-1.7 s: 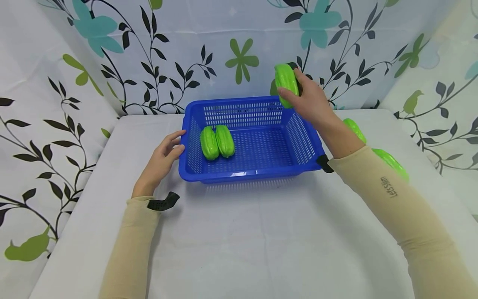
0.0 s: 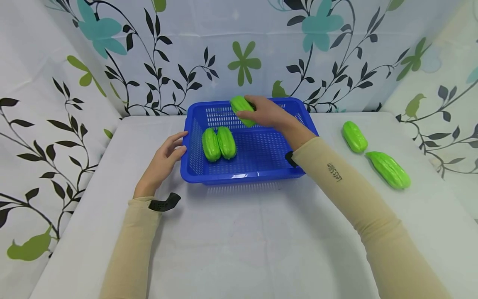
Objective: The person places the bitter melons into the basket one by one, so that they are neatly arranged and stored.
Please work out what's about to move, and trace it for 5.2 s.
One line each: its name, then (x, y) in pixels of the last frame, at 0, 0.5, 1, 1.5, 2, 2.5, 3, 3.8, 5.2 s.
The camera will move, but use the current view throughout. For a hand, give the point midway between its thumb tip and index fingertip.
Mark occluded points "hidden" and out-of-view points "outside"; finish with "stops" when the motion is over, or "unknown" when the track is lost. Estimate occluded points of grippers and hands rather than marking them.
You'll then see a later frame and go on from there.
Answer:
green bitter melon: (244, 111) (242, 120) (243, 129) (244, 131) (245, 137) (244, 140) stops
right hand: (235, 109) (234, 116) (235, 124) (236, 127) (237, 136) (240, 141) (241, 143) (243, 128) (354, 126)

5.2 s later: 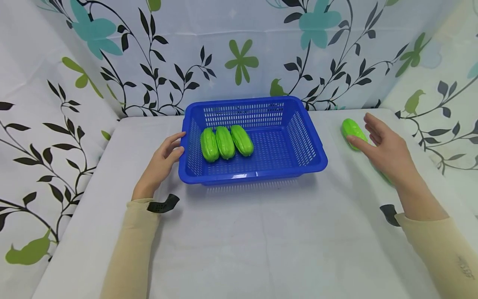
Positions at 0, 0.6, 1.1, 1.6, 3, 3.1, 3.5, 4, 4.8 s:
green bitter melon: (389, 168) (389, 168) (388, 165) (387, 165) (370, 144) (368, 141) (347, 127) (327, 110) (296, 99)
right hand: (352, 124) (384, 149) (380, 157) (378, 159) (364, 135) (360, 132) (340, 117) (320, 101) (290, 89)

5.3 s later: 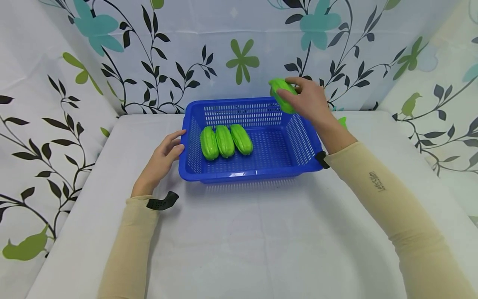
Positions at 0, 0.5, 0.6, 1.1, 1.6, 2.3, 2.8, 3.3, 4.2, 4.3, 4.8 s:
green bitter melon: (285, 96) (277, 95) (276, 95) (273, 96) (268, 104) (263, 114) (257, 124) (257, 129) (258, 138) stops
right hand: (279, 85) (270, 86) (269, 85) (267, 87) (261, 96) (256, 107) (250, 117) (249, 122) (251, 133) stops

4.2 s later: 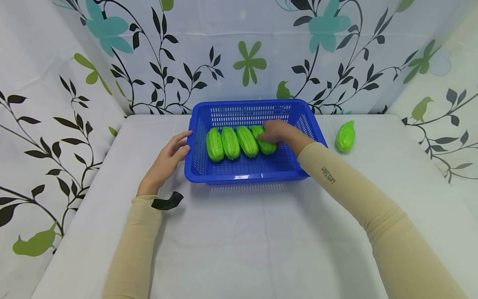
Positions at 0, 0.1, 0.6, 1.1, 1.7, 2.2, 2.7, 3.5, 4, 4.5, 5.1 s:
right hand: (257, 135) (257, 137) (257, 138) (262, 126) (294, 94) (324, 101) (345, 118) (345, 128) (342, 128) (338, 128) (337, 128)

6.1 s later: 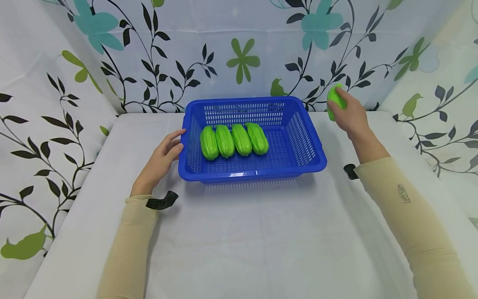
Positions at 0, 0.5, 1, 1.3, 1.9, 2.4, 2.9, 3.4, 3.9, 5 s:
green bitter melon: (336, 101) (319, 81) (300, 81) (292, 83) (283, 92) (277, 102) (276, 112) (277, 124) (275, 131) hidden
right hand: (330, 92) (312, 72) (292, 71) (285, 74) (276, 84) (269, 95) (265, 106) (265, 120) (263, 127) unknown

